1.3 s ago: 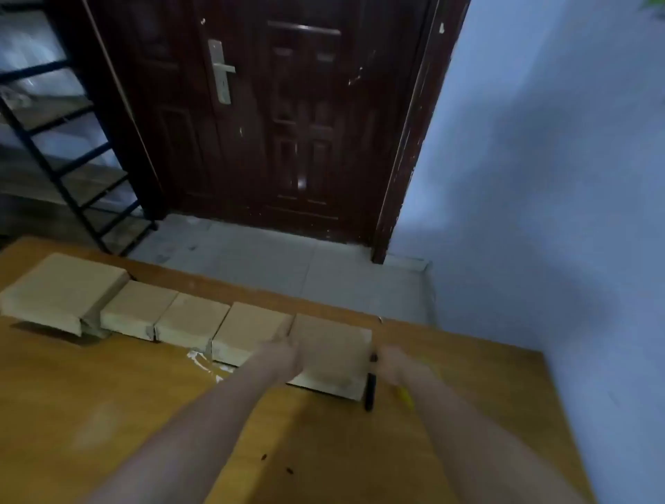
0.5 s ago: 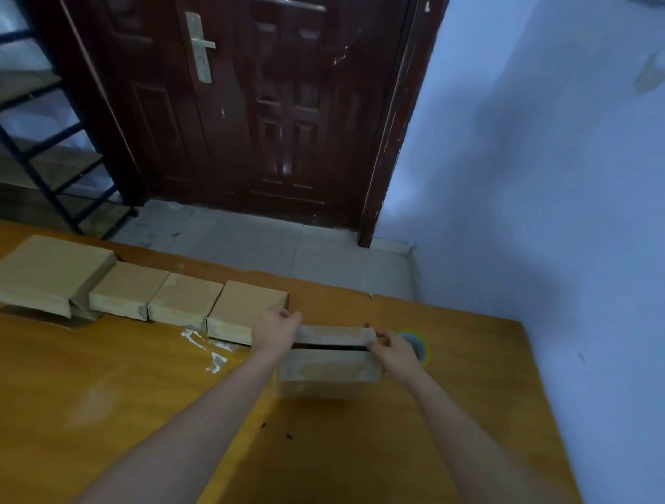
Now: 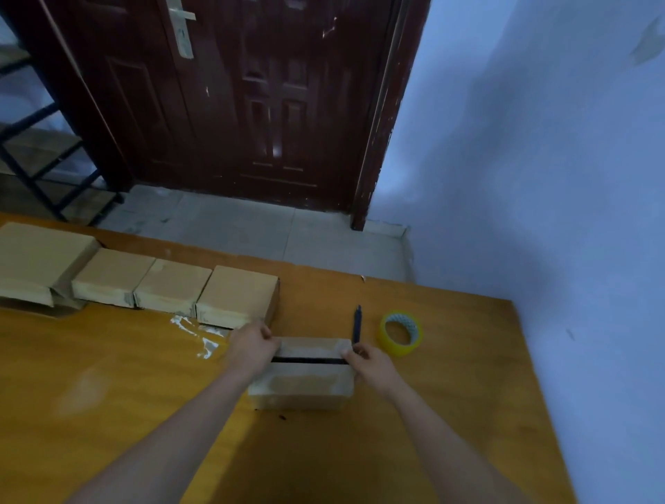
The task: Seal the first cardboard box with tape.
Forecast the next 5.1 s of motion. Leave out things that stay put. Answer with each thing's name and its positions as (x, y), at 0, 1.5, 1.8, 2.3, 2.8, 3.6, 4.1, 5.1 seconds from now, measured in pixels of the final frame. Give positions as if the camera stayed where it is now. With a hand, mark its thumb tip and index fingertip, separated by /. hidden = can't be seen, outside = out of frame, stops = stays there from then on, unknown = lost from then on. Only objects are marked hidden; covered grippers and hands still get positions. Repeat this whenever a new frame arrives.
yellow tape roll: (400, 334) (419, 329) (399, 338) (355, 365) (360, 356) (390, 350) (394, 354) (378, 378)
left hand: (276, 338)/(268, 342) (414, 309)/(407, 277) (380, 308)/(382, 289) (351, 299)/(342, 301) (272, 278)/(270, 290) (245, 310)/(249, 316) (243, 349)/(250, 345) (229, 358)/(227, 354)
right hand: (343, 347)/(346, 349) (413, 290)/(400, 306) (388, 287)/(381, 315) (351, 281)/(329, 308) (365, 305)/(360, 309) (365, 338)/(387, 335) (379, 339)/(389, 347) (357, 361)/(362, 369)

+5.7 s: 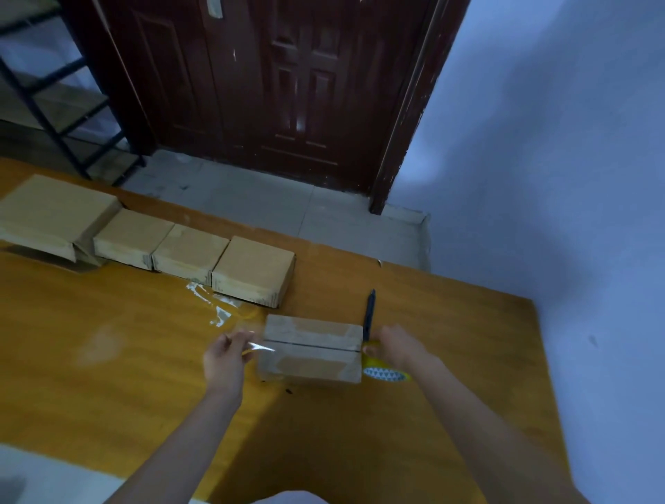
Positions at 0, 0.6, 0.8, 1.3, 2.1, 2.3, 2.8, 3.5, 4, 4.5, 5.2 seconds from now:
small cardboard box: (311, 351) (308, 351) (305, 356) (284, 356) (292, 348) stops
yellow tape roll: (384, 363) (376, 369) (368, 387) (347, 403) (358, 419) (362, 412) (365, 413) (366, 414) (366, 413) (364, 413) (366, 419)
black pen-style cutter: (369, 315) (369, 315) (369, 315) (369, 315) (369, 315) (369, 315) (368, 318) (361, 376) (379, 350) (400, 371) (400, 371)
left hand: (244, 333)/(252, 339) (262, 337)/(263, 346) (262, 338)/(262, 346) (309, 352)/(302, 335) (360, 400)/(309, 355) (360, 402)/(311, 363) (358, 401)/(317, 337) (362, 401)/(320, 331) (361, 402)/(320, 331) (361, 401)/(320, 332) (338, 371)/(312, 339)
right hand: (364, 346)/(365, 345) (360, 352)/(363, 351) (357, 366)/(358, 363) (343, 394)/(333, 389) (342, 390)/(344, 383) (362, 357)/(364, 376) (383, 331)/(380, 326) (376, 388)/(374, 373) (387, 351)/(388, 345) (348, 386)/(341, 378) (351, 401)/(345, 396)

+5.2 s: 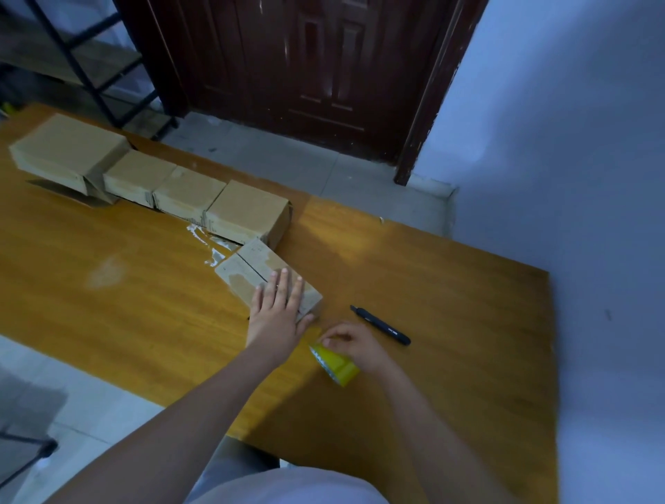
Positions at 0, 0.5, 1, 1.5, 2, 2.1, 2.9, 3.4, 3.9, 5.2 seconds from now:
small cardboard box: (268, 284) (264, 296) (265, 301) (265, 301) (265, 301) (265, 301) (265, 301) (265, 301) (267, 304) (270, 284)
yellow tape roll: (336, 362) (356, 348) (365, 309) (356, 268) (301, 362) (294, 367) (294, 370) (295, 371) (298, 371) (296, 358)
left hand: (312, 312)/(293, 282) (327, 309)/(293, 273) (352, 267)/(330, 275) (341, 238)/(334, 247) (331, 252)/(313, 268) (326, 261)/(310, 275) (327, 265)/(318, 279) (327, 279)/(307, 282) (312, 274)/(311, 279) (315, 340)/(306, 292)
right hand: (323, 343)/(318, 338) (345, 323)/(341, 321) (346, 269)/(348, 269) (362, 262)/(356, 258) (310, 328)/(310, 356) (304, 333)/(304, 363) (302, 340)/(301, 366) (303, 345)/(298, 369) (302, 342)/(317, 350) (323, 343)/(306, 346)

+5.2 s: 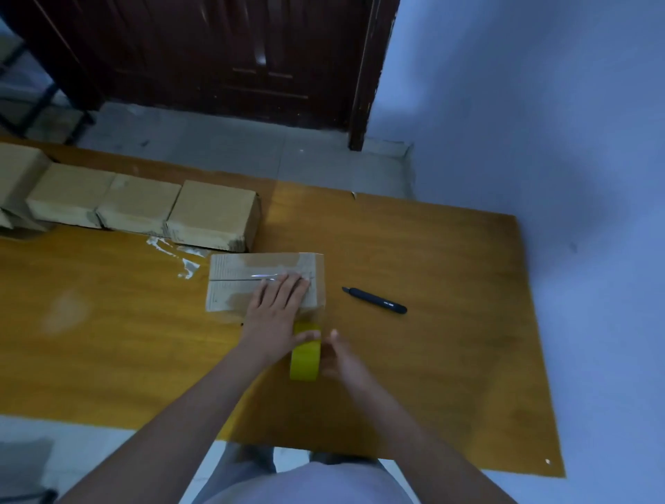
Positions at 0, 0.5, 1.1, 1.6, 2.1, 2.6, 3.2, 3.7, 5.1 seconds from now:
yellow tape roll: (306, 353) (310, 354) (310, 354) (308, 353) (310, 357) (312, 360) (364, 338) (366, 342) (357, 338)
black pen-style cutter: (375, 300) (384, 305) (348, 333) (391, 330) (404, 339) stops
left hand: (322, 332)/(300, 286) (324, 334)/(310, 283) (324, 338)/(309, 283) (325, 337)/(309, 282) (324, 341)/(309, 286) (308, 308)/(310, 282) (325, 268)/(309, 251) (323, 259)/(315, 263) (311, 309)/(316, 295)
right hand: (328, 333)/(312, 339) (397, 317)/(399, 313) (355, 337)/(354, 332) (398, 335)/(403, 334) (311, 331)/(309, 328) (318, 348)/(317, 347) (360, 326)/(363, 324) (365, 329)/(366, 328) (355, 323)/(355, 321)

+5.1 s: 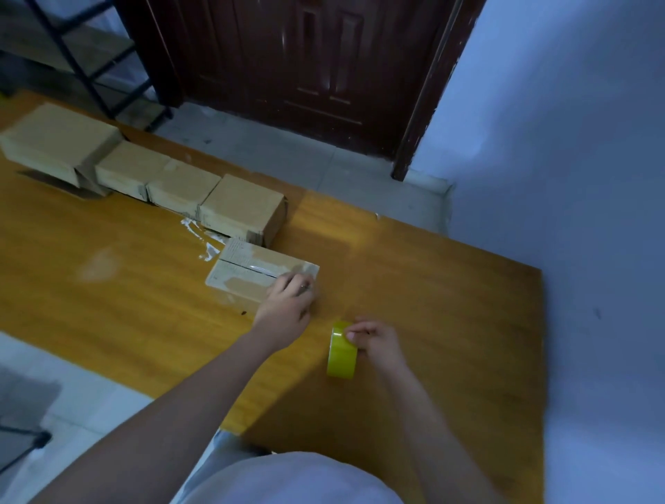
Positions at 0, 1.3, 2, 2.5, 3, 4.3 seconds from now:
small cardboard box: (261, 279) (280, 288) (285, 291) stops
yellow tape roll: (343, 350) (358, 329) (330, 267) (310, 355) (317, 344) (319, 340)
left hand: (305, 312)/(314, 299) (298, 312)/(303, 247) (316, 228)/(307, 243) (321, 209)/(310, 227) (322, 242)/(319, 249) (323, 234)/(321, 238)
right hand: (345, 336)/(344, 332) (365, 303)/(361, 299) (347, 237)/(331, 253) (320, 302)/(334, 340) (317, 327)/(318, 344) (315, 325)/(318, 335)

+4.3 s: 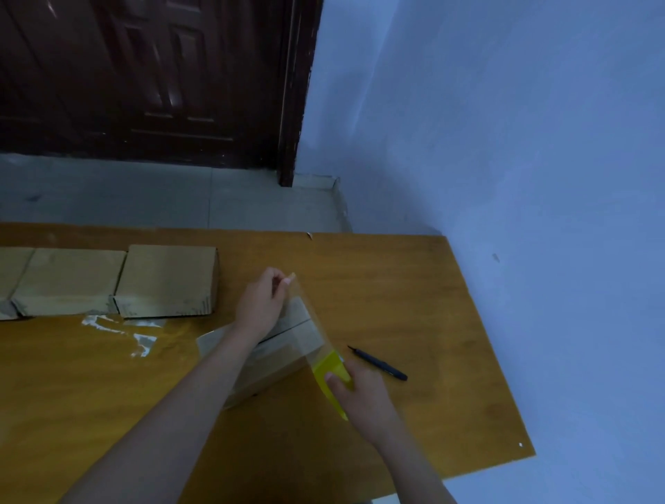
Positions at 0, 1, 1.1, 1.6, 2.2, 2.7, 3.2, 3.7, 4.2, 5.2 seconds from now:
yellow tape roll: (334, 383) (335, 384) (335, 385) (328, 382) (318, 399) (315, 399) (311, 417) stops
black pen-style cutter: (378, 364) (378, 364) (378, 364) (378, 364) (378, 364) (378, 364) (378, 364) (370, 359) (344, 386) (349, 379)
left hand: (288, 277)/(287, 281) (293, 278)/(291, 282) (292, 278)/(290, 282) (288, 292)/(290, 297) (295, 272)/(297, 272) (309, 360)/(297, 337) (313, 395)/(292, 332) (316, 385)/(306, 332) (322, 387)/(313, 325) (323, 386)/(314, 325)
right hand: (325, 371)/(328, 378) (328, 368)/(326, 382) (328, 368)/(326, 382) (322, 364)/(321, 371) (313, 377)/(311, 381) (315, 384)/(309, 398) (327, 381)/(309, 392) (379, 369)/(384, 362) (357, 398)/(356, 386) (367, 393)/(370, 387)

